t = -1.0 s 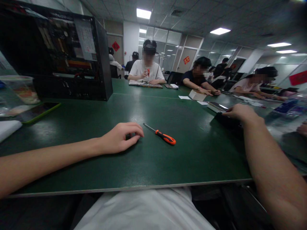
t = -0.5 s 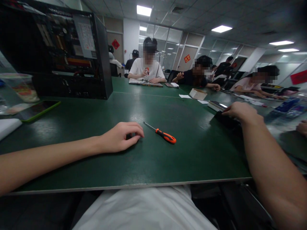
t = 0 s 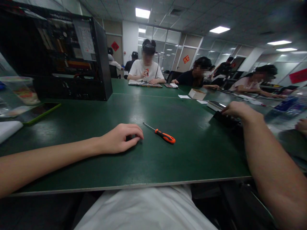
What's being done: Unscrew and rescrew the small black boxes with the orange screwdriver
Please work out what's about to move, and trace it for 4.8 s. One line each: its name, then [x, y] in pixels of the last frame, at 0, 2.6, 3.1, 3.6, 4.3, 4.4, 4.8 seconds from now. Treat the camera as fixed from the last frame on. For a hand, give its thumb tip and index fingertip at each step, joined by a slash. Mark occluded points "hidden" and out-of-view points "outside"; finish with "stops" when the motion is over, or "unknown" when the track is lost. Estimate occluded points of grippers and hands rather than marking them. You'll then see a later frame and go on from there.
small black box: hidden hidden hidden [225, 125] [143, 133] stops
left hand: [139, 139]/[143, 141] [139, 142]/[144, 144] [141, 144]/[144, 147] [142, 142]/[147, 140] [140, 127]/[144, 126] [140, 127]/[144, 127] [139, 130]/[142, 120]

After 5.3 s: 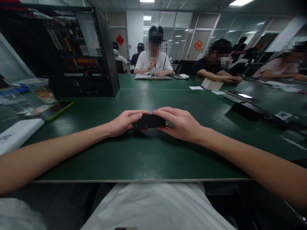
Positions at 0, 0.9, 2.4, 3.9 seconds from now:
left hand: [145, 116]/[151, 115] [146, 123]/[149, 113] [151, 134]/[154, 118] [152, 128]/[157, 115]
right hand: [159, 128]/[152, 114] [158, 127]/[153, 113] [168, 128]/[163, 130] [156, 134]/[158, 116]

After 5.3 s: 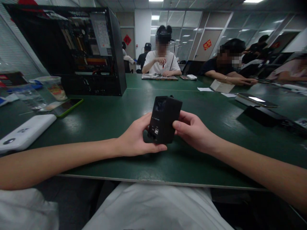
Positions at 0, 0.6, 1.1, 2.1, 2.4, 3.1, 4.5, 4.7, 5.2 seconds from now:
orange and black screwdriver: [188, 138] [188, 138] [188, 138] [204, 105] [204, 101] [199, 105] [175, 95] [175, 96] [178, 99]
small black box: [164, 120] [153, 124] [161, 132] [165, 132] [164, 133] [158, 134] [159, 121] [160, 123] [162, 129]
black box lid: hidden hidden [161, 129] [166, 129] [165, 130] [159, 131] [159, 119] [161, 120] [163, 124]
left hand: [167, 152]/[167, 124] [160, 139]/[160, 115] [157, 134]/[162, 127] [159, 146]/[172, 136] [159, 146]/[176, 138] [160, 142]/[169, 130] [155, 136]/[167, 129] [155, 134]/[160, 131] [156, 138]/[160, 131]
right hand: [171, 125]/[167, 123] [162, 134]/[166, 129] [173, 122]/[172, 119] [208, 87]/[203, 96] [222, 81]/[209, 90] [216, 91]/[203, 93] [170, 94]/[162, 101] [172, 100]/[158, 101] [168, 97]/[164, 105]

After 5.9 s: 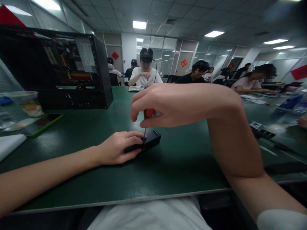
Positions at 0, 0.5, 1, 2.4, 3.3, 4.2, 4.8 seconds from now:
orange and black screwdriver: [147, 118] [147, 118] [147, 119] [152, 111] stops
left hand: [139, 150]/[142, 146] [139, 150]/[141, 147] [139, 151]/[143, 145] [138, 148]/[148, 135] [139, 148]/[147, 134] [142, 144]/[144, 133] [141, 147]/[144, 134]
right hand: [144, 120]/[138, 126] [139, 112]/[140, 117] [144, 113]/[136, 119] [149, 107]/[144, 112] [147, 109]/[143, 112] [146, 107]/[137, 113] [143, 114]/[139, 113]

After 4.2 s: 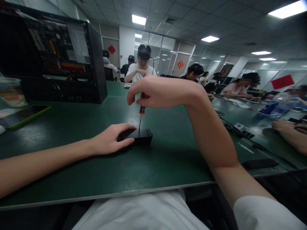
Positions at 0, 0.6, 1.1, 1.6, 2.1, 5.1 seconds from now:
orange and black screwdriver: [142, 107] [143, 107] [143, 110] [142, 118] [146, 127] [169, 152]
small black box: [137, 137] [136, 137] [139, 143] [149, 159] [149, 159] [134, 146]
black box lid: [137, 134] [136, 134] [139, 139] [149, 156] [150, 156] [134, 143]
left hand: [134, 140]/[137, 130] [133, 143]/[137, 131] [131, 152]/[139, 139] [134, 170]/[150, 163] [135, 172]/[151, 164] [139, 152]/[141, 140]
right hand: [140, 103]/[131, 109] [136, 110]/[132, 108] [134, 111]/[129, 110] [129, 115]/[126, 116] [132, 124]/[131, 128] [180, 160]/[166, 153]

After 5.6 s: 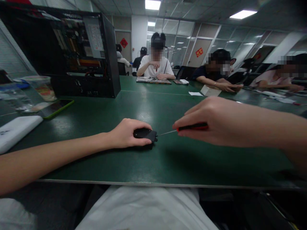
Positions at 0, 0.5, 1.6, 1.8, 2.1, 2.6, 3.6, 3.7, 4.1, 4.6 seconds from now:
orange and black screwdriver: [186, 128] hidden [182, 130] [186, 130] [180, 132] [176, 131] [168, 131] [167, 131] [169, 132] [171, 131]
black box lid: [146, 134] [146, 133] [148, 131] [148, 130] [148, 130] [147, 129] [147, 130] [147, 129] [149, 132] [148, 122]
left hand: [151, 143]/[152, 132] [151, 144]/[152, 132] [152, 137]/[155, 128] [151, 136]/[154, 128] [151, 136]/[154, 129] [150, 136]/[153, 127] [150, 137]/[154, 129] [150, 137]/[154, 128] [149, 139]/[156, 132] [145, 124]/[151, 124]

